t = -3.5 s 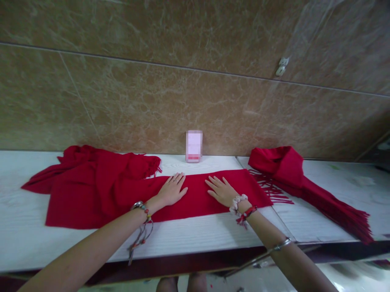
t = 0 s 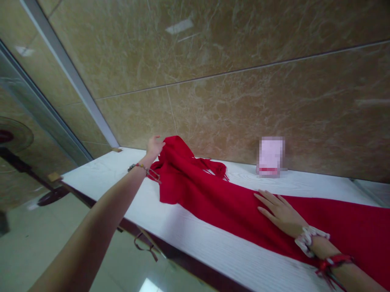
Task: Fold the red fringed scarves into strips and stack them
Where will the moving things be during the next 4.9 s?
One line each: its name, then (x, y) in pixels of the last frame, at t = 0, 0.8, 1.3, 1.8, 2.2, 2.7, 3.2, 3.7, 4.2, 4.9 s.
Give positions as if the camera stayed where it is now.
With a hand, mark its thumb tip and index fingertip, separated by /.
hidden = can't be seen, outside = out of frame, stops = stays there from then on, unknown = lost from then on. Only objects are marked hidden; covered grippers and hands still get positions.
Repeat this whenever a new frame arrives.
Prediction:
red fringed scarf: (216, 201) (215, 205) (212, 208) stops
right hand: (257, 208)/(252, 195) (257, 211)/(251, 200) (252, 217)/(244, 212) (249, 224)/(241, 212) (244, 246)/(232, 225) (245, 242)/(232, 234) (242, 232)/(233, 214) (238, 212)/(239, 193) (276, 209)/(283, 196) (251, 240)/(242, 227)

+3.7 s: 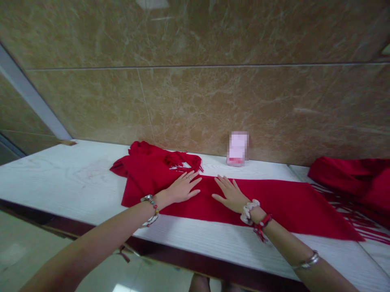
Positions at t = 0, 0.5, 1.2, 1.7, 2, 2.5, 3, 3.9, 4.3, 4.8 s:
red fringed scarf: (186, 201) (186, 201) (186, 201) (191, 197) (190, 195) (195, 189) (247, 191) (270, 209) (261, 195) (253, 195)
left hand: (198, 192)/(201, 181) (201, 193)/(202, 179) (214, 181)/(220, 173) (211, 178)/(212, 179) (208, 178)/(208, 178) (219, 168)/(216, 168) (268, 156)/(278, 155) (299, 180)/(301, 178) (278, 231)/(284, 215) (251, 211)/(260, 216)
right hand: (210, 197)/(212, 180) (240, 191)/(245, 180) (220, 218)/(214, 209) (210, 211)/(211, 215) (209, 211)/(208, 215) (222, 205)/(217, 203) (321, 203)/(303, 200) (354, 227)/(329, 218) (339, 225)/(315, 214) (342, 228)/(316, 218)

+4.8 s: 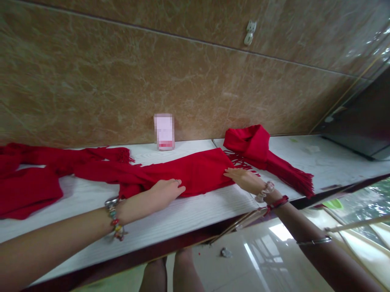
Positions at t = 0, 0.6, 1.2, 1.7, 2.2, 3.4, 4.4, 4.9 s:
red fringed scarf: (174, 174) (176, 175) (178, 172) (179, 181) (179, 181) (179, 181) (170, 182) (164, 180)
left hand: (173, 190)/(183, 190) (176, 191)/(192, 188) (173, 190)/(191, 186) (196, 168)/(193, 158) (195, 169)/(191, 158) (187, 170)/(187, 159) (113, 188)/(121, 166) (64, 144)/(90, 138)
right hand: (232, 177)/(221, 176) (236, 181)/(224, 181) (239, 179)/(226, 178) (206, 163)/(204, 156) (202, 166)/(199, 158) (218, 160)/(215, 152) (169, 180)/(164, 171) (177, 175)/(174, 168)

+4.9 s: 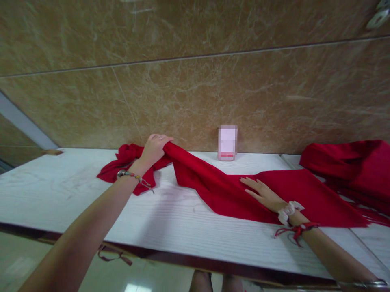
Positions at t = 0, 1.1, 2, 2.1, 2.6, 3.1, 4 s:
left hand: (162, 148)/(175, 144) (162, 201)/(168, 200) (123, 169)/(136, 168) (133, 177)/(146, 177) (158, 175)/(171, 167) (146, 193)/(153, 192) (142, 206)/(145, 210)
right hand: (243, 191)/(236, 182) (242, 205)/(234, 194) (242, 204)/(234, 193) (242, 204)/(234, 193) (214, 216)/(206, 200) (218, 213)/(209, 214) (225, 214)/(217, 217)

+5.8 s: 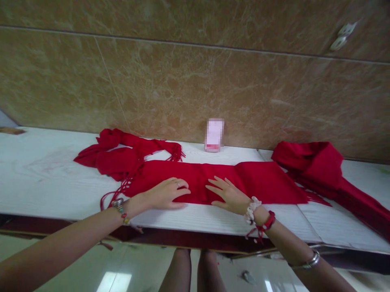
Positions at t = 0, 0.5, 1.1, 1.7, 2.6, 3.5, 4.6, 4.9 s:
left hand: (185, 201)/(190, 190) (191, 201)/(194, 195) (190, 196)/(207, 199) (203, 196)/(210, 188) (190, 199)/(197, 200) (195, 197)/(198, 197) (181, 174)/(184, 166) (177, 180)/(180, 169)
right hand: (214, 201)/(206, 186) (239, 198)/(227, 197) (250, 205)/(239, 198) (235, 196)/(229, 184) (221, 200)/(215, 199) (218, 197)/(213, 196) (217, 178)/(217, 167) (248, 174)/(246, 167)

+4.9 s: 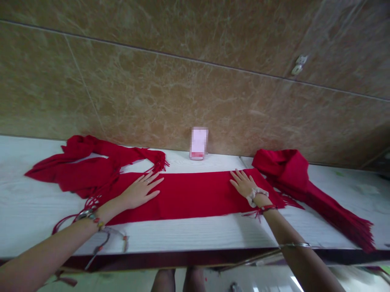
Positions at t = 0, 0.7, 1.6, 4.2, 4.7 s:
red fringed scarf: (85, 166) (85, 166) (85, 166) (106, 149) (98, 149)
left hand: (158, 192)/(162, 180) (179, 191)/(183, 181) (155, 214)/(166, 198) (104, 156)/(93, 149) (94, 161)/(80, 153)
right hand: (231, 182)/(229, 174) (245, 177)/(241, 172) (177, 204)/(175, 187) unknown

